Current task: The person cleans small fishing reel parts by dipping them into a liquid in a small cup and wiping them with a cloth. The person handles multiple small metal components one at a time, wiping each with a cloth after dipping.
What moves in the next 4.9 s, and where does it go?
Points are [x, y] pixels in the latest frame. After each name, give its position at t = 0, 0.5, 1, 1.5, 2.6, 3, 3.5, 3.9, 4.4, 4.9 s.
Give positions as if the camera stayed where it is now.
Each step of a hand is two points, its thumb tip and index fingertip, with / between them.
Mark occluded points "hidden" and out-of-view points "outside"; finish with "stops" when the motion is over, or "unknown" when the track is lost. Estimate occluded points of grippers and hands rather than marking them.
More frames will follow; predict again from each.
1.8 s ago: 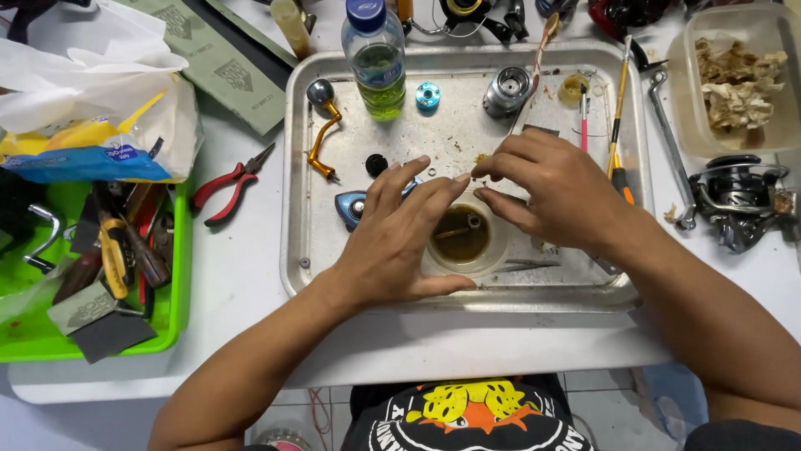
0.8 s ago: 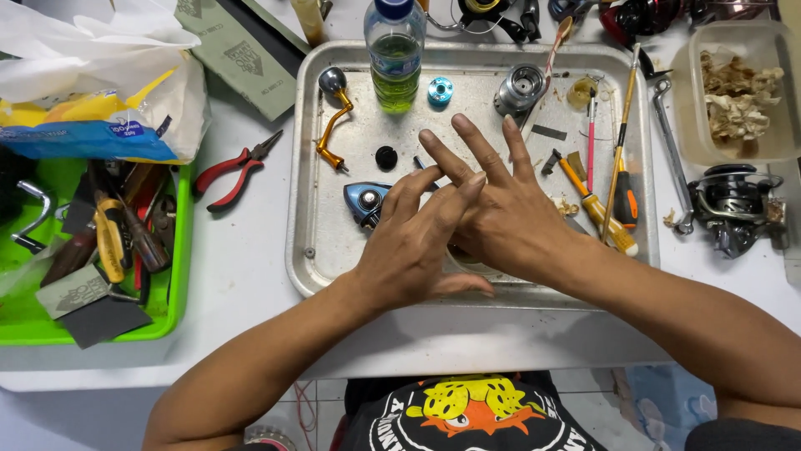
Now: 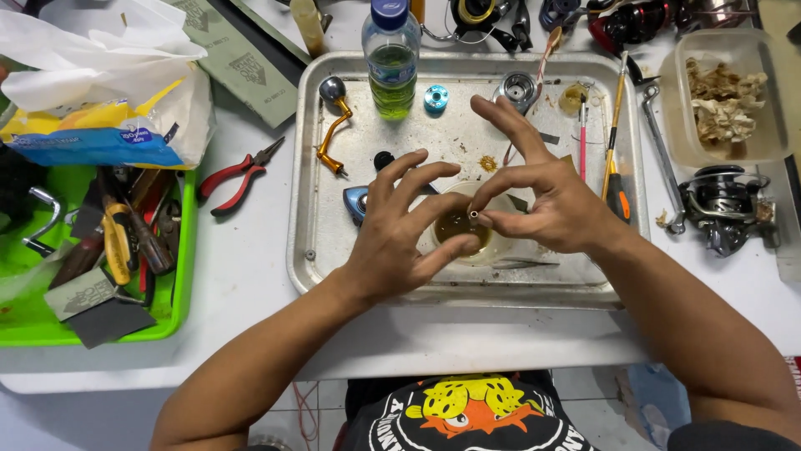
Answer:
small metal pinion tube: [474, 215] [461, 218] [463, 202] [475, 218] [486, 234] [478, 242] [461, 215] [458, 214] [465, 221] [471, 231]
crumpled stained tissue: [560, 227] [560, 227] [560, 227] [560, 227] [560, 227] [560, 227] [560, 227] [553, 219] [527, 262] [531, 270]
left hand: [475, 243]/[465, 200] [464, 229]/[465, 214] [464, 217]/[462, 204] [470, 225]/[477, 209] [475, 242]/[484, 232] [478, 245]/[481, 229] [466, 222]/[457, 213] [460, 225]/[456, 207] [466, 230]/[467, 216] [468, 238]/[473, 220]
right hand: [478, 219]/[472, 211] [533, 183]/[528, 169] [504, 209]/[502, 184] [487, 231]/[491, 209] [481, 231]/[485, 216] [483, 240]/[485, 213] [551, 197]/[553, 174] [551, 238]/[555, 197] [535, 280]/[541, 254] [511, 213]/[519, 200]

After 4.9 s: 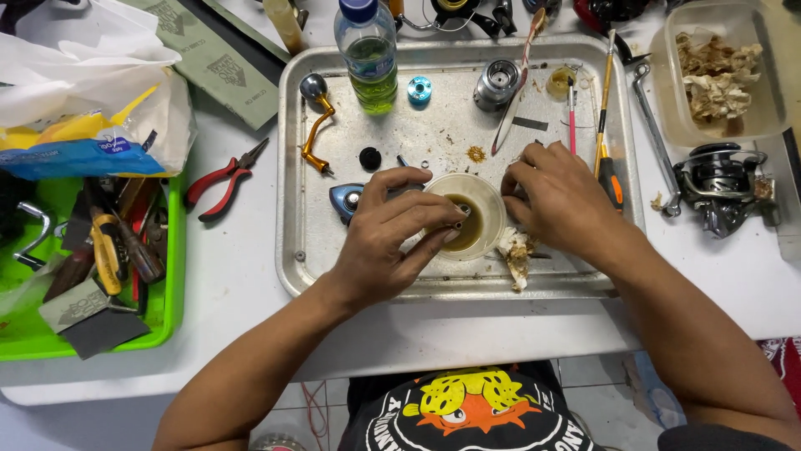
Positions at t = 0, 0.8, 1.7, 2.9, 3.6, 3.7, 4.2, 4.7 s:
small metal pinion tube: [456, 225] [489, 229] [494, 235] hidden hidden hidden hidden hidden
small grey-green sandpaper strip: [504, 208] [497, 232] [511, 224] [487, 228] [484, 226] [477, 226] [482, 225] [477, 217]
left hand: [454, 232]/[457, 214] [488, 237]/[488, 227] [487, 235]/[495, 229] [482, 232]/[491, 223] [478, 230]/[486, 223] [480, 230]/[488, 223] [476, 229]/[484, 223] [478, 228]/[480, 219]
right hand: [502, 204]/[510, 191] [499, 232]/[496, 213] [517, 229]/[518, 216] [496, 232]/[495, 220] [495, 229]/[492, 208] [493, 228]/[492, 207] [494, 227]/[495, 209] [489, 217]/[486, 230]

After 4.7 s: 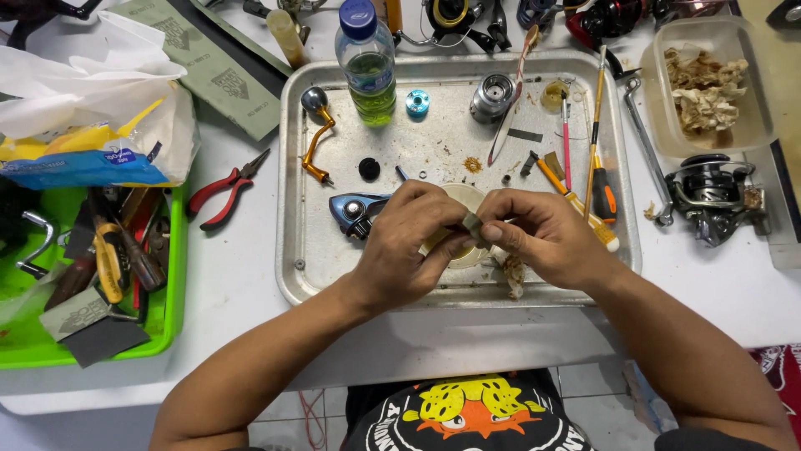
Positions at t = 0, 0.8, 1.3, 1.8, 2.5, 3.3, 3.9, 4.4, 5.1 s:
small grey-green sandpaper strip: [473, 225] [474, 233] [486, 231] [477, 241] [477, 245] [478, 247] [479, 244] [477, 245] [473, 250]
left hand: [475, 236]/[476, 228] [471, 236]/[477, 233] [472, 234]/[478, 230] [475, 241]/[486, 236] [476, 244]/[487, 238] stops
right hand: [485, 226]/[482, 238] [485, 236]/[494, 243] [494, 230]/[500, 234] [484, 237]/[494, 237] [484, 244]/[489, 229] [483, 245]/[487, 227] [483, 244]/[490, 221] [483, 247]/[490, 222] [480, 256]/[486, 225]

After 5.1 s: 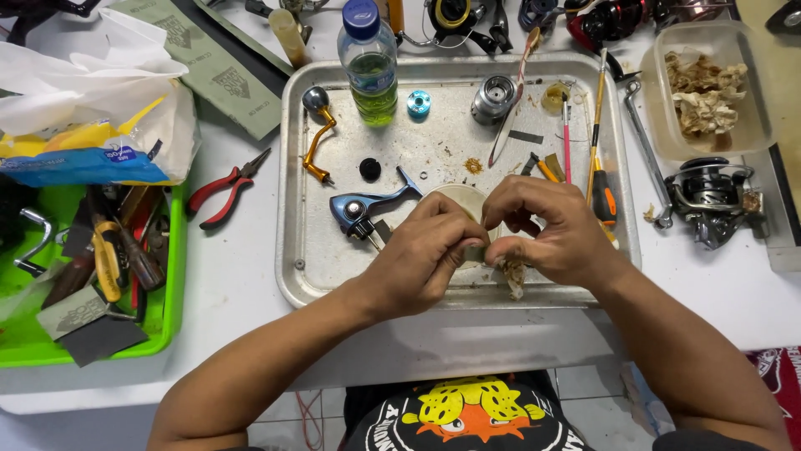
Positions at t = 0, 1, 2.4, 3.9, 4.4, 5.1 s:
small grey-green sandpaper strip: [476, 252] [483, 253] [480, 234] [492, 236] [493, 239] [477, 240]
left hand: [476, 241]/[489, 244] [479, 240]/[488, 246] [471, 238]/[473, 220] [482, 247]/[486, 224] [480, 244]/[485, 237] [473, 237]/[479, 238]
right hand: [482, 257]/[488, 227] [484, 257]/[490, 228] [488, 237]/[480, 212] [496, 238]/[496, 227] [498, 240]/[499, 228] [485, 245]/[486, 230]

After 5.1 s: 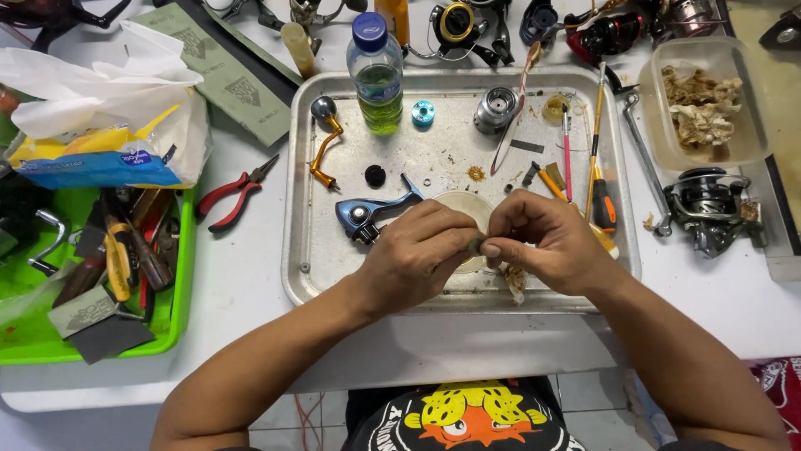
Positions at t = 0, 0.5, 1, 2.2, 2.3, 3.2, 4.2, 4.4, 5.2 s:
small grey-green sandpaper strip: [478, 244] [481, 237] [484, 237] [483, 239] [480, 245] [480, 242] [487, 249] [485, 251] [500, 234]
right hand: [485, 250]/[487, 235] [491, 245]/[487, 225] [493, 247]/[488, 228] [489, 245]/[486, 227] [486, 248]/[486, 227] [485, 245]/[486, 227] [492, 253]/[485, 228] [492, 255]/[485, 230] [508, 239]/[504, 233]

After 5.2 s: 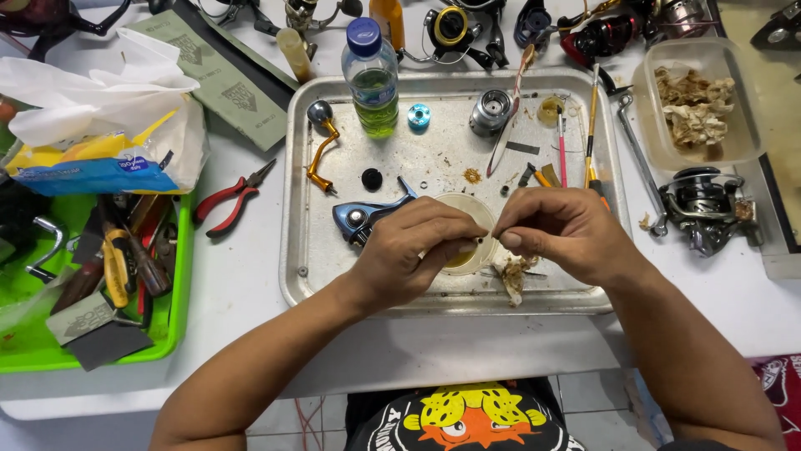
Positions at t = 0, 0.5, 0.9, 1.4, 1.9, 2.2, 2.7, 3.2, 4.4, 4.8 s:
small grey-green sandpaper strip: [496, 236] [482, 247] hidden hidden hidden hidden [489, 228] [496, 223] [474, 268] [482, 270]
left hand: [471, 239]/[482, 236] [472, 239]/[483, 238] [478, 248]/[486, 247] [481, 250]/[487, 248] [484, 250]/[487, 248] [473, 238]/[476, 230] [478, 246]/[482, 234] [470, 238]/[475, 227] [481, 253]/[494, 255] [479, 250]/[494, 251]
right hand: [504, 240]/[499, 234] [485, 254]/[492, 251] [485, 259]/[493, 250] [484, 261]/[489, 256] [479, 270]/[490, 260] [501, 232]/[503, 247] [492, 233]/[490, 207] [513, 230]/[508, 230] [487, 268]/[489, 249] [491, 264]/[490, 249]

